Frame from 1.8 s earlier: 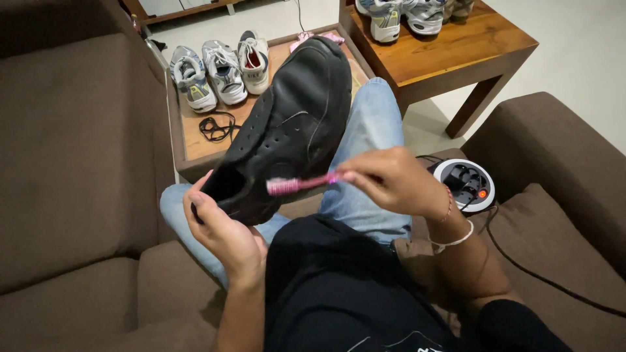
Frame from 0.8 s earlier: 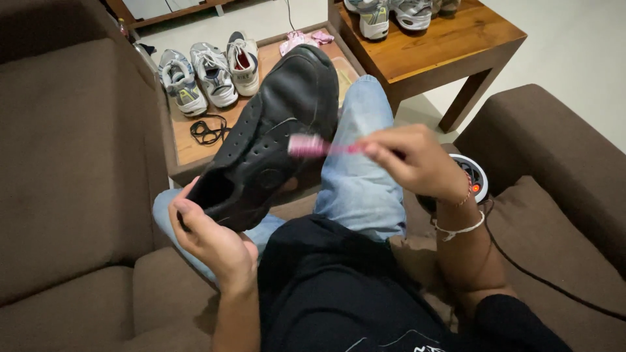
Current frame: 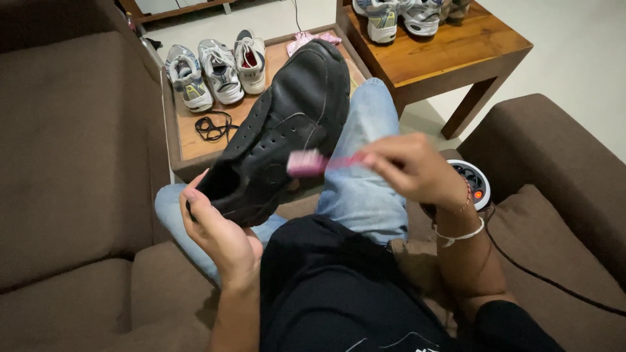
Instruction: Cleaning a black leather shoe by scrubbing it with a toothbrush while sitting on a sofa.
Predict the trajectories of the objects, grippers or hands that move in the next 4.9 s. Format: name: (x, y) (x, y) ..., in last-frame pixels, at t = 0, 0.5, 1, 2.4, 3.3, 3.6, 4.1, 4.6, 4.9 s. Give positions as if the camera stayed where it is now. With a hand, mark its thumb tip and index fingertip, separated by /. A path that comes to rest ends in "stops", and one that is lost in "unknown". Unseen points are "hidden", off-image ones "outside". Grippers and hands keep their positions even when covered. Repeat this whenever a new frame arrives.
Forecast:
black leather shoe: (276, 137) (277, 135) (273, 132) (223, 153) (240, 123) (244, 115) (248, 109) (255, 104) (265, 99)
pink toothbrush: (335, 162) (344, 140) (324, 153) (312, 111) (323, 92) (325, 90) (331, 90) (309, 93) (293, 112)
left hand: (182, 190)/(206, 173) (183, 188)/(208, 171) (184, 184)/(211, 167) (185, 187)/(189, 185) (215, 142)/(216, 142) (224, 132)/(219, 134) (229, 123)/(224, 129) (236, 123)/(233, 120) (240, 119)/(247, 115)
right hand: (362, 161)/(354, 165) (368, 141)/(356, 144) (350, 149)/(336, 153) (325, 123)/(317, 110) (332, 108)/(325, 93) (337, 109)/(328, 93) (341, 106)/(334, 94) (324, 110)/(310, 91) (312, 127)/(294, 108)

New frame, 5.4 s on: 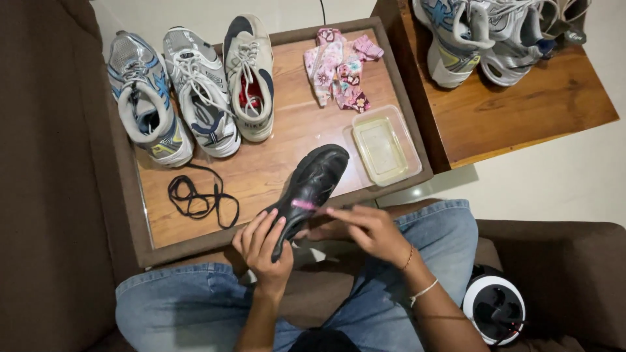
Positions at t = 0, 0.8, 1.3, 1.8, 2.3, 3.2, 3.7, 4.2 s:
pink toothbrush: (320, 210) (354, 169) (355, 170) (396, 162) (397, 159) (327, 212) (402, 156) (400, 159)
left hand: (278, 233)/(288, 218) (287, 238)/(288, 223) (286, 236)/(288, 222) (291, 238)/(291, 223) (297, 244)/(295, 228) (295, 243)/(295, 226) (292, 244)/(288, 225) (289, 242)/(281, 235)
right hand: (350, 223)/(333, 213) (370, 196)/(361, 173) (374, 198)/(362, 173) (404, 187)/(398, 167) (407, 187)/(401, 166) (359, 227)/(337, 213) (412, 190)/(405, 163) (407, 192)/(402, 166)

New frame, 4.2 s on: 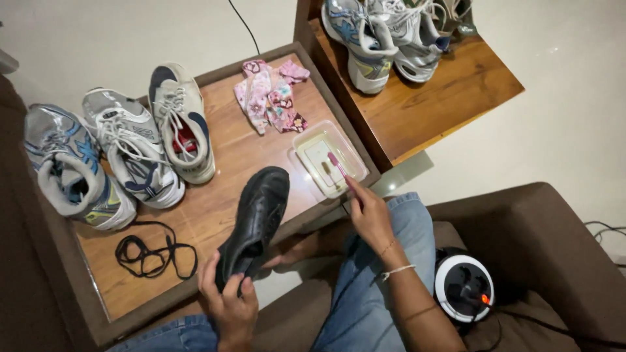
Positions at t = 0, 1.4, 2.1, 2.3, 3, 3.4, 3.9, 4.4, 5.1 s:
black leather shoe: (253, 223) hidden hidden hidden hidden hidden hidden hidden outside
pink toothbrush: (342, 171) outside outside outside outside outside outside outside outside
left hand: (246, 281)/(238, 276) outside outside outside outside outside outside outside outside
right hand: (356, 200)/(346, 177) outside outside outside outside outside outside outside outside

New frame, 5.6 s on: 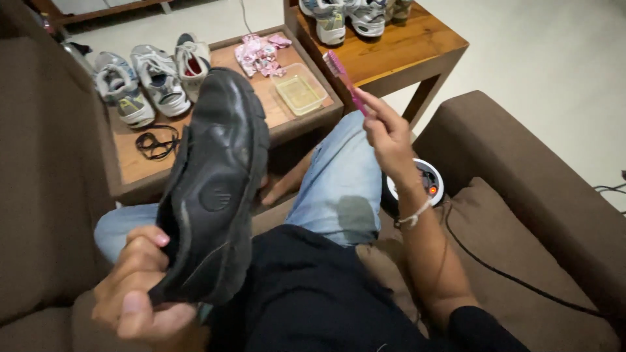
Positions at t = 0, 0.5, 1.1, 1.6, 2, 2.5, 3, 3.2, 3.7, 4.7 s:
black leather shoe: (212, 186) (175, 155) (156, 88) (179, 53) (198, 52) (184, 46) (184, 46) (184, 46) (221, 84) (222, 83)
pink toothbrush: (350, 90) (305, 120) (284, 101) (285, 91) (295, 94) (281, 95) (265, 102) (268, 109) (272, 100) (307, 93)
left hand: (129, 299)/(175, 297) (144, 252)/(173, 269) (153, 202)/(163, 209) (207, 130)/(202, 150) (217, 123)/(217, 126) (228, 145)/(229, 149) (222, 154)/(219, 156) (228, 143)/(223, 144) (218, 133)/(209, 145) (198, 130)/(211, 146)
right hand: (367, 121)/(355, 90) (318, 134)/(304, 118) (295, 113)/(287, 103) (297, 109)/(288, 93) (304, 112)/(297, 96) (296, 113)/(286, 98) (282, 117)/(268, 103) (282, 125)/(271, 110) (286, 115)/(274, 99) (317, 112)/(310, 96)

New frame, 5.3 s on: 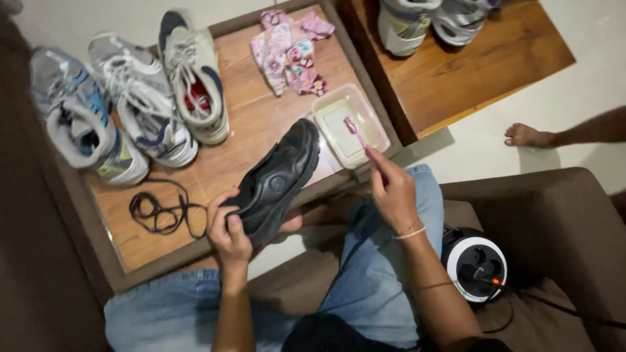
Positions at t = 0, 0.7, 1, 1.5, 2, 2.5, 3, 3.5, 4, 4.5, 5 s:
black leather shoe: (274, 182) (261, 189) (261, 189) (263, 188) (272, 184) (271, 183) (268, 183) (264, 185) (256, 191) (262, 190) (252, 181)
pink toothbrush: (360, 140) (281, 215) (286, 215) (319, 171) (334, 168) (355, 147) (325, 168) (300, 202) (297, 196) (321, 169) (307, 199)
left hand: (234, 213)/(243, 214) (224, 216)/(244, 214) (223, 213)/(242, 213) (224, 214)/(241, 214) (223, 214)/(239, 214) (235, 212)/(240, 210) (234, 211)/(241, 212) (236, 212)/(242, 211) (233, 221)/(246, 213) (249, 218)/(248, 214) (235, 214)/(231, 224)
right hand: (375, 170)/(366, 146) (311, 230)/(291, 219) (317, 229)/(296, 217) (339, 198)/(325, 180) (352, 191)/(339, 173) (369, 175)/(359, 153) (345, 194)/(333, 179) (331, 217)/(312, 207) (323, 216)/(304, 202) (347, 198)/(332, 179) (340, 216)/(325, 205)

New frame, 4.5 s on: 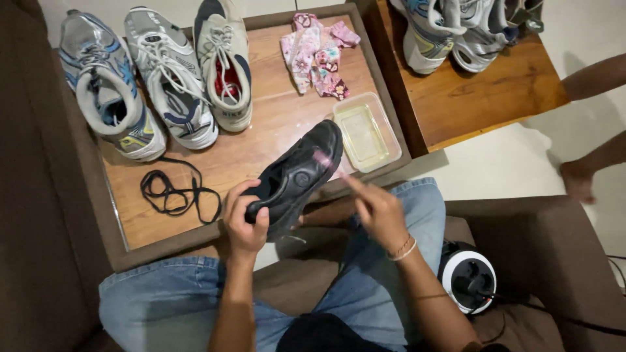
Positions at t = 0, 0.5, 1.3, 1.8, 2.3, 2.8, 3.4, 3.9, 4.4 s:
black leather shoe: (296, 178) (276, 169) (273, 161) (304, 170) (309, 173) stops
pink toothbrush: (336, 170) (320, 197) (379, 143) (318, 184) (334, 162) (330, 158) (335, 161) (387, 143) (376, 149)
left hand: (266, 208)/(262, 204) (253, 203)/(245, 213) (256, 201)/(240, 178) (302, 223)/(300, 197) (303, 223)/(307, 201) (305, 224)/(308, 203) (307, 225)/(310, 205) (312, 220)/(304, 202) (312, 222)/(308, 204)
right hand: (358, 200)/(347, 180) (350, 217)/(337, 204) (389, 173)/(382, 150) (346, 203)/(330, 191) (355, 183)/(340, 169) (358, 180)/(340, 163) (361, 182)/(342, 164) (400, 171)/(392, 147) (387, 173)/(378, 153)

